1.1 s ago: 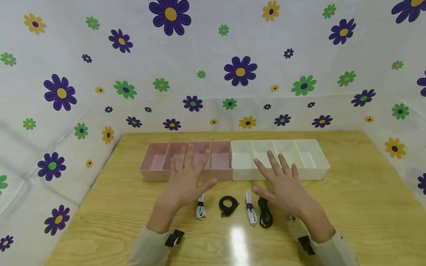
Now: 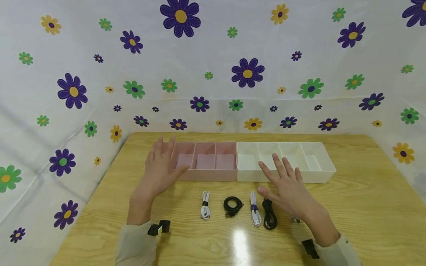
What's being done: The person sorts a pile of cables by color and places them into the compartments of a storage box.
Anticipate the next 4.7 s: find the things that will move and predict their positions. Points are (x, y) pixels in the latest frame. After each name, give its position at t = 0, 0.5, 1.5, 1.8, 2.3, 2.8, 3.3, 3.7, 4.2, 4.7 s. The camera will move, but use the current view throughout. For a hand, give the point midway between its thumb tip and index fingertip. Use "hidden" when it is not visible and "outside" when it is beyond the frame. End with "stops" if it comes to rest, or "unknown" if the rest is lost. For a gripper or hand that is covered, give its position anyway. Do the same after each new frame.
small white cable with green tie: (296, 220) (296, 220) (296, 220) (296, 220) (296, 220) (296, 220) (296, 220) (296, 220) (296, 220) (300, 209)
left hand: (177, 149) (161, 151) (151, 155) (152, 156) stops

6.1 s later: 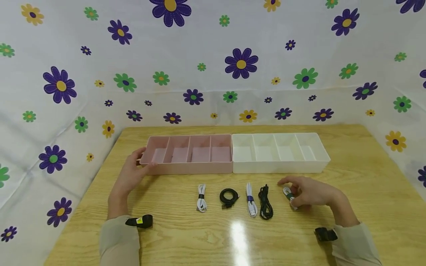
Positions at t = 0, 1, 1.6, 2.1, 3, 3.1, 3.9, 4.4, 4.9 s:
small white cable with green tie: (290, 196) (290, 195) (286, 181) (282, 173) (270, 159) (266, 159) (248, 154) (227, 148) (224, 146)
right hand: (273, 191) (275, 194) (270, 178) (268, 168) (257, 156) (254, 156) (237, 150) (220, 140) (215, 138)

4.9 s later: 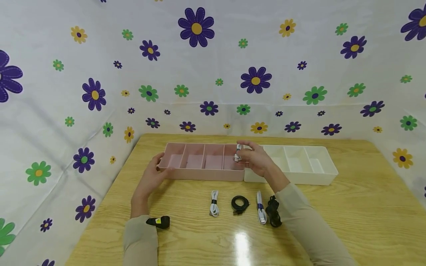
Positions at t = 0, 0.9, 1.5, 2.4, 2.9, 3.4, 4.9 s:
small white cable with green tie: (238, 154) (230, 153) (229, 157) (227, 161) stops
right hand: (229, 146) (226, 140) (222, 143) (223, 144) (226, 143) (228, 142) (236, 141)

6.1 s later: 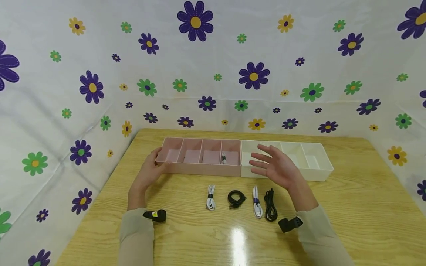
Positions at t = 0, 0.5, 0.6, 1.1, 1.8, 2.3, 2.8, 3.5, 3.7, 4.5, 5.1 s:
right hand: (253, 145) (265, 150) (266, 151) (272, 150) (271, 153) (265, 158) (260, 162) (252, 171) (251, 173) (247, 179) (245, 185)

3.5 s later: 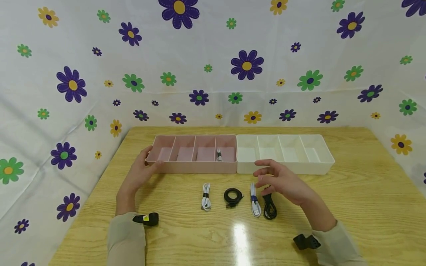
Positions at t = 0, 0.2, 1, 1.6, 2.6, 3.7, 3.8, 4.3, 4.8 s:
white cable with blue tie: (255, 199) (255, 199) (255, 199) (255, 199) (256, 202) (253, 192) (253, 191) (255, 186) (247, 180)
right hand: (248, 168) (246, 170) (242, 176) (240, 183) (239, 193) (241, 178) (241, 178) (246, 170) (241, 165)

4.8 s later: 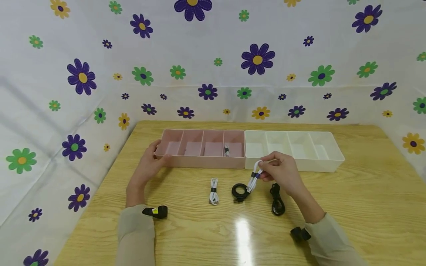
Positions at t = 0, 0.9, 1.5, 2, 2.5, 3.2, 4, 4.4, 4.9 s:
white cable with blue tie: (255, 176) (237, 144) (223, 144) (221, 147) (218, 147) (215, 149) (214, 149) stops
right hand: (250, 160) (235, 133) (222, 134) (215, 137) (209, 135) (206, 138) (206, 137) (206, 135) (204, 132)

